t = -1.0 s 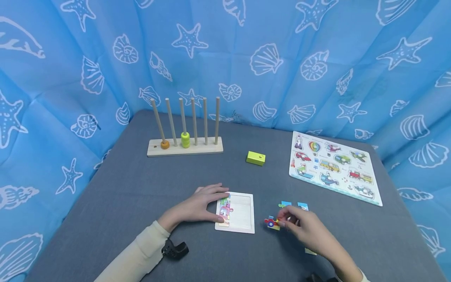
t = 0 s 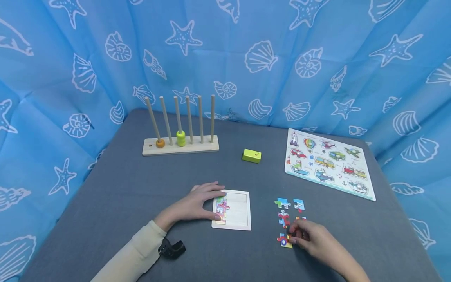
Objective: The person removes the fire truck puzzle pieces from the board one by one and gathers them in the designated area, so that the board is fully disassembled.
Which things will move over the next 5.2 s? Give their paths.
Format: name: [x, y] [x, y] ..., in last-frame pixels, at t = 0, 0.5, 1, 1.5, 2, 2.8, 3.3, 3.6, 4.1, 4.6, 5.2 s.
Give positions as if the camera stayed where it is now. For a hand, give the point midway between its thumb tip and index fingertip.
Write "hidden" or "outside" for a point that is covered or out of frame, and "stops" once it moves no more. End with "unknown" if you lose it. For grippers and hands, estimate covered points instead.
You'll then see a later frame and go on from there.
blue and green corner puzzle piece: [221, 200] [221, 200] [221, 200] [221, 200] [221, 200] [221, 200] [221, 198] [221, 197] [221, 197] [221, 197] [226, 190]
right hand: [293, 239] [294, 243] [293, 242] [288, 238] [240, 205] [231, 201] [228, 198] [228, 197] [230, 196] [230, 194] [237, 187]

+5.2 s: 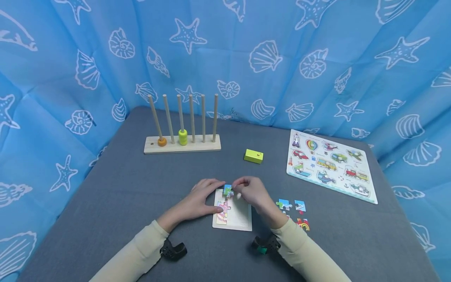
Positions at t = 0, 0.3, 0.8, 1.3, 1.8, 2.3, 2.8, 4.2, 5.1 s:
blue and green corner puzzle piece: [228, 190] [256, 186] [268, 202] stops
right hand: [239, 187] [266, 183] [279, 198] [278, 201] [276, 203] [280, 189] [250, 199] [230, 205] [230, 204]

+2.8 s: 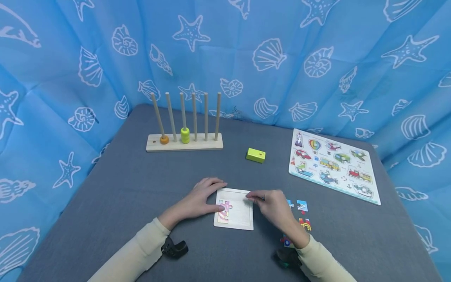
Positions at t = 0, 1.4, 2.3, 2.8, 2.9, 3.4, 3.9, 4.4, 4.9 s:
pink puzzle piece: [225, 207] [224, 207] [225, 207] [258, 198] [265, 203] [272, 218] stops
right hand: [252, 199] [232, 204] [232, 204] [264, 195] [272, 201] [280, 213] [278, 218] [277, 220] [256, 216]

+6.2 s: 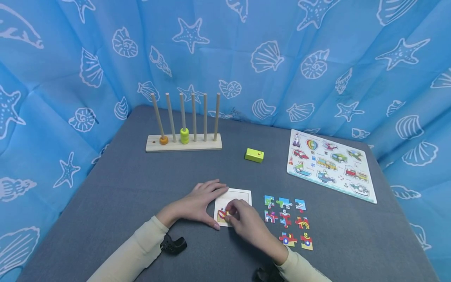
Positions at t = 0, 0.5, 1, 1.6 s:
red and yellow corner puzzle piece: [224, 215] [239, 209] [271, 225] [271, 236]
right hand: [231, 215] [247, 206] [277, 221] [278, 233]

